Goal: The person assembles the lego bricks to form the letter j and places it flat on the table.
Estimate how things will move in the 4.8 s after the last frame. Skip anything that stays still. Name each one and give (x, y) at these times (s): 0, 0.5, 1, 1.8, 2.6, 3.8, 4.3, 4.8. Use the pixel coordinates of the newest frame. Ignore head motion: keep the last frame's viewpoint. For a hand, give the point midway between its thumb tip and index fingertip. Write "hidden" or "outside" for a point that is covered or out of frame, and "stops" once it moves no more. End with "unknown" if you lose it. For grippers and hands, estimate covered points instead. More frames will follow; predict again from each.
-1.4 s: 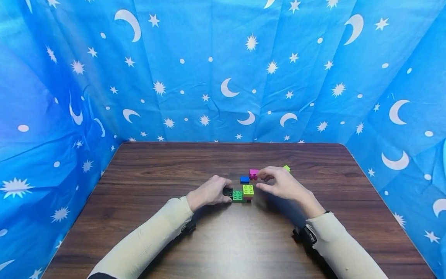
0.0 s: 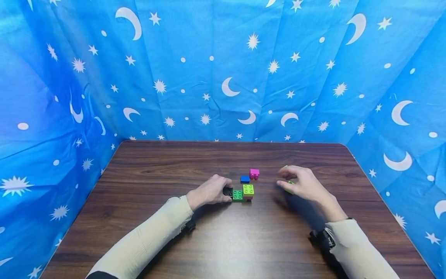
lime green lego brick: (291, 186) (291, 186) (291, 186) (291, 186) (291, 187) (289, 186) (285, 185) (280, 183)
right hand: (280, 178) (287, 179) (292, 182) (293, 184) (294, 186) (293, 185) (289, 183) (284, 183)

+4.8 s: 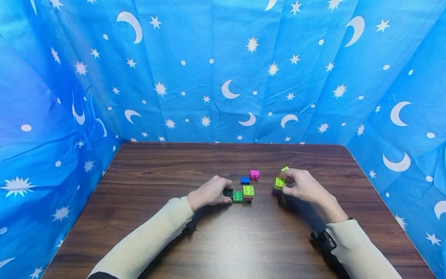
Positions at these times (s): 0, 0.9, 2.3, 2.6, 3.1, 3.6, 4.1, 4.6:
lime green lego brick: (279, 184) (268, 180) (256, 182) (255, 182) (252, 183) (250, 185) stops
right hand: (284, 184) (272, 180) (260, 181) (259, 182) (255, 183) stops

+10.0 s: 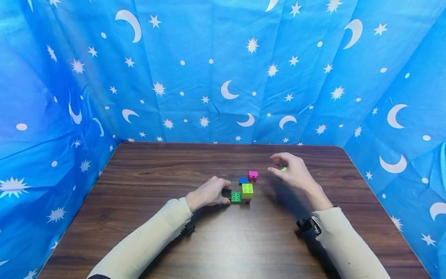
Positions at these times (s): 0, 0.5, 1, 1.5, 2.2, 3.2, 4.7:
lime green lego brick: (284, 170) (284, 170) (284, 170) (284, 170) (284, 173) (282, 175) (269, 174)
right hand: (272, 164) (281, 161) (288, 163) (287, 168) (287, 172) (287, 173) (269, 174)

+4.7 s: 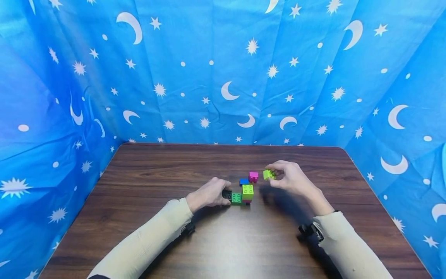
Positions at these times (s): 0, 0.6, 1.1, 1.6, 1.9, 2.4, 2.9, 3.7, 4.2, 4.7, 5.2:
lime green lego brick: (269, 175) (262, 177) (255, 183) (251, 184) (252, 184) (251, 185) (250, 186) stops
right hand: (270, 175) (263, 177) (256, 182) (253, 184) (253, 185) (252, 185) (251, 186) stops

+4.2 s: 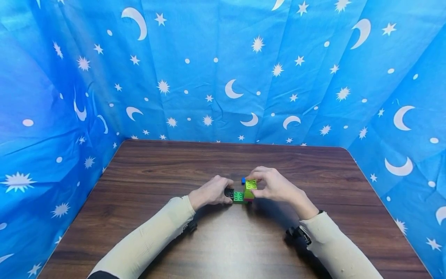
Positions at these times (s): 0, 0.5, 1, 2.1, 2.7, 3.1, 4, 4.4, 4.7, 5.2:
right hand: (251, 186) (251, 186) (251, 187) (251, 186) (256, 171) (259, 168) (258, 170) (257, 172) stops

